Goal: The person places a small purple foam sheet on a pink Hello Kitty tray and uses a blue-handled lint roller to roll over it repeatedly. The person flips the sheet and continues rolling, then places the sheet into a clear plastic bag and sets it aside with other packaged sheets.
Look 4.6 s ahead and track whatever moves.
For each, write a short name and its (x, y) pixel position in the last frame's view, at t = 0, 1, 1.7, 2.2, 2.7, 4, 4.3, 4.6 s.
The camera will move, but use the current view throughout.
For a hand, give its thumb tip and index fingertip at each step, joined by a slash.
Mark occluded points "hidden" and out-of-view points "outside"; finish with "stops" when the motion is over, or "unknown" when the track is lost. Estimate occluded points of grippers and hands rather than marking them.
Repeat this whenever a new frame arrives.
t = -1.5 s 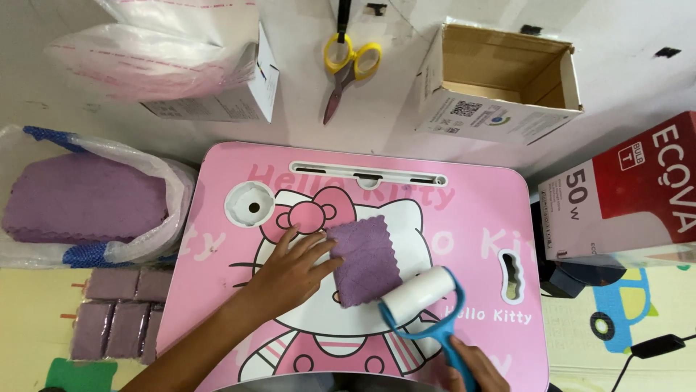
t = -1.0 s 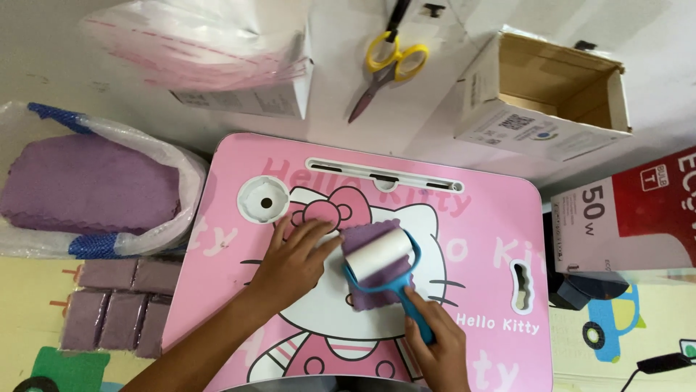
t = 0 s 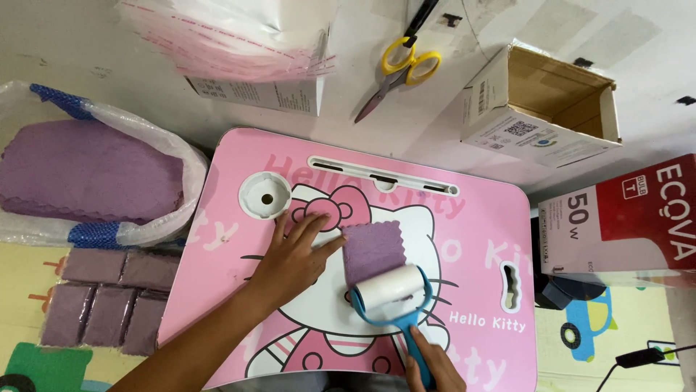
blue-handled lint roller: (402, 317) (399, 331) (391, 266) (409, 308) (370, 250) (397, 305) (411, 323) (380, 285)
left hand: (318, 251)/(342, 235) (325, 252)/(346, 236) (322, 252)/(344, 233) (323, 251)/(344, 232) (309, 246)/(330, 218) (322, 253)/(343, 228) stops
right hand: (411, 355)/(412, 327) (401, 369)/(412, 337) (395, 309)/(402, 273) (428, 343)/(421, 311) (396, 279)/(382, 250) (403, 345)/(409, 315) (427, 358)/(422, 329) (402, 314)/(391, 289)

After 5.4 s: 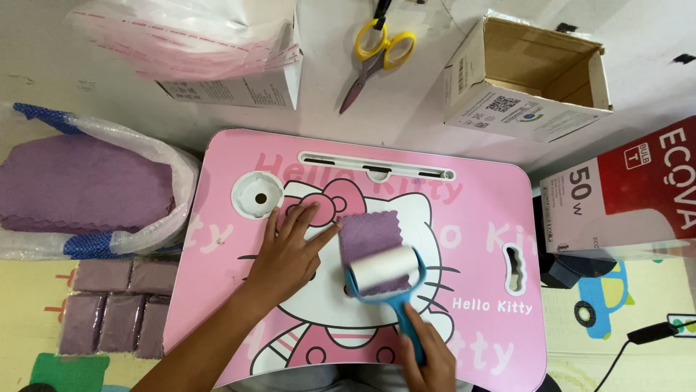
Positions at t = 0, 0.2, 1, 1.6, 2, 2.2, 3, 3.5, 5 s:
blue-handled lint roller: (395, 298) (378, 252) (417, 323) (659, 55) (635, 47) (610, 49) (582, 61) (570, 86) (570, 86)
small purple scalloped sheet: (372, 247) (372, 247) (372, 247) (372, 247) (372, 247) (372, 247) (372, 247) (375, 255) (379, 262)
left hand: (311, 250)/(337, 222) (311, 246)/(327, 213) (320, 248)/(341, 226) (320, 250)/(342, 228) (319, 250)/(340, 229) (319, 249)/(339, 229) (321, 247)/(334, 220) (344, 238)/(338, 208) (358, 241)/(365, 232)
right hand: (404, 336)/(406, 305) (384, 291)/(388, 260) (434, 364)/(434, 330) outside outside/(645, 45) (683, 48)/(617, 47) (611, 71)/(562, 78) (427, 225)/(407, 216) (404, 248)/(400, 238)

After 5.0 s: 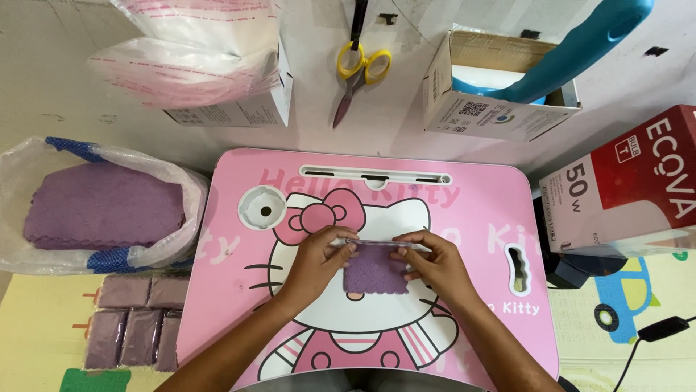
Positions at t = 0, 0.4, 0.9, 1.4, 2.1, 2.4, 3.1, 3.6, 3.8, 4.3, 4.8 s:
blue-handled lint roller: (529, 85) (529, 85) (529, 85) (529, 85) (529, 85) (529, 85) (529, 85) (529, 85) (529, 85) (608, 12) (535, 256)
small purple scalloped sheet: (376, 267) (379, 267) (380, 267) (380, 268) (379, 268) (379, 270) (363, 265) stops
left hand: (353, 247)/(361, 238) (350, 267)/(356, 262) (348, 281)/(357, 278) (346, 282)/(357, 281) (338, 290)/(358, 284) (333, 285)/(349, 283) (344, 264)/(348, 238) (351, 283)/(346, 233) (346, 276)/(344, 234) (340, 265)/(344, 237) (348, 282)/(347, 237)
right hand: (400, 252)/(396, 243) (406, 277)/(402, 265) (410, 276)/(404, 272) (412, 278)/(404, 277) (413, 284)/(405, 281) (417, 285)/(406, 285) (372, 313)/(366, 302) (531, 112)/(500, 104) (580, 72)/(530, 77) outside/(658, 3) (566, 308)/(571, 261)

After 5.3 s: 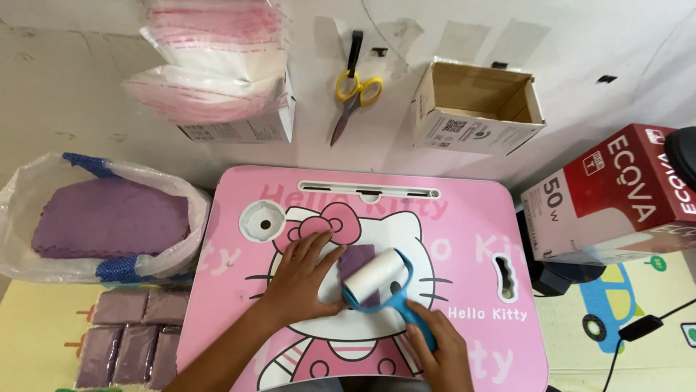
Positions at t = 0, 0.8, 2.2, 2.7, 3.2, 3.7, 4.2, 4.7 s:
blue-handled lint roller: (393, 298) (406, 321) (381, 293) (393, 310) (372, 273) (404, 305) (381, 286) (402, 325)
left hand: (346, 304)/(344, 246) (345, 306)/(343, 245) (314, 271)/(342, 246) stops
right hand: (410, 326)/(409, 302) (420, 350)/(422, 322) (396, 329)/(396, 298) (408, 344)/(409, 314) (396, 293)/(383, 270) (423, 335)/(416, 304) (394, 321)/(396, 291) (415, 356)/(417, 326)

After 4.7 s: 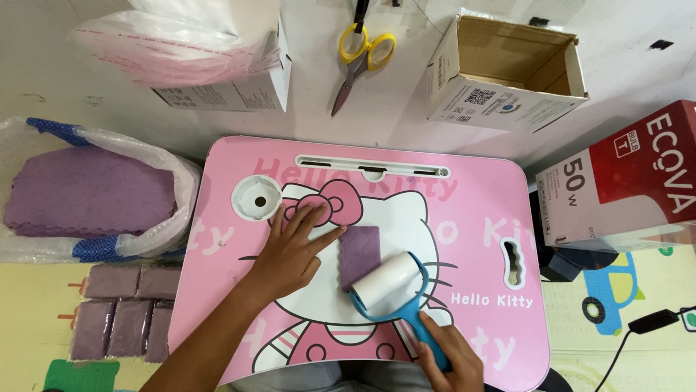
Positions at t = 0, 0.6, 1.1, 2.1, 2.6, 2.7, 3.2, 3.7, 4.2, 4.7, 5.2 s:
blue-handled lint roller: (406, 310) (374, 256) (408, 306) (409, 307) (374, 261) (382, 268) (395, 298) (382, 280) (409, 326) (463, 303) (471, 301)
small purple scalloped sheet: (360, 256) (360, 256) (360, 256) (360, 256) (360, 256) (360, 256) (360, 256) (360, 256) (360, 256) (370, 269) (398, 242)
left hand: (313, 252)/(344, 226) (312, 252)/(340, 229) (313, 252)/(343, 227) (312, 251)/(343, 227) (311, 251)/(341, 229) (311, 253)/(343, 228) (315, 253)/(344, 228) (314, 253)/(344, 227) (318, 248)/(346, 226) (350, 259)/(378, 253) (369, 222)/(382, 229)
right hand: (419, 342)/(422, 313) (395, 280)/(387, 254) (421, 340)/(423, 308) (425, 341)/(425, 308) (397, 286)/(387, 257) (403, 296)/(395, 266) (409, 339)/(413, 303) (394, 321)/(399, 284) (429, 364)/(429, 333) (475, 341)/(479, 312) (482, 341)/(488, 312)

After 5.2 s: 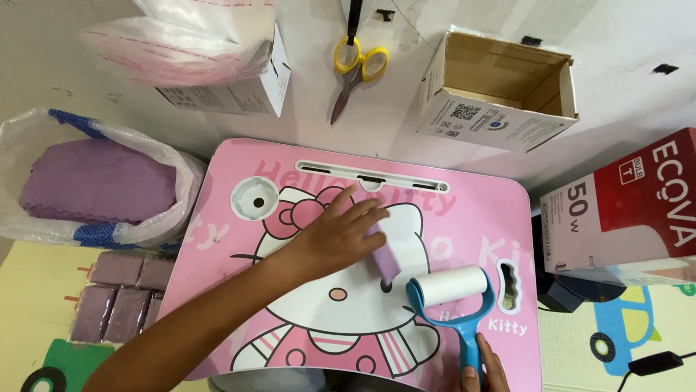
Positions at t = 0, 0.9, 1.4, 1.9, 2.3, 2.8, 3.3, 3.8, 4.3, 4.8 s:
blue-handled lint roller: (462, 321) (369, 266) (376, 267) (400, 309) (380, 272) (398, 312) (362, 245) (410, 277) (363, 249) (417, 301)
small purple scalloped sheet: (382, 252) (358, 257) stops
left hand: (359, 231)/(370, 238) (307, 245)/(327, 230) (305, 246)/(328, 233) (305, 246)/(336, 236) (307, 250)/(336, 234) (303, 248)/(335, 234) (308, 246)/(325, 232) (303, 246)/(331, 233) (308, 245)/(325, 230) (306, 247)/(333, 232)
right hand: (469, 364)/(479, 335) (391, 291)/(383, 267) (401, 290)/(391, 266) (413, 344)/(417, 316) (391, 311)/(396, 281) (410, 348)/(412, 318) (391, 269)/(376, 244) (434, 299)/(422, 274) (391, 271)/(376, 247) (437, 335)/(434, 301)

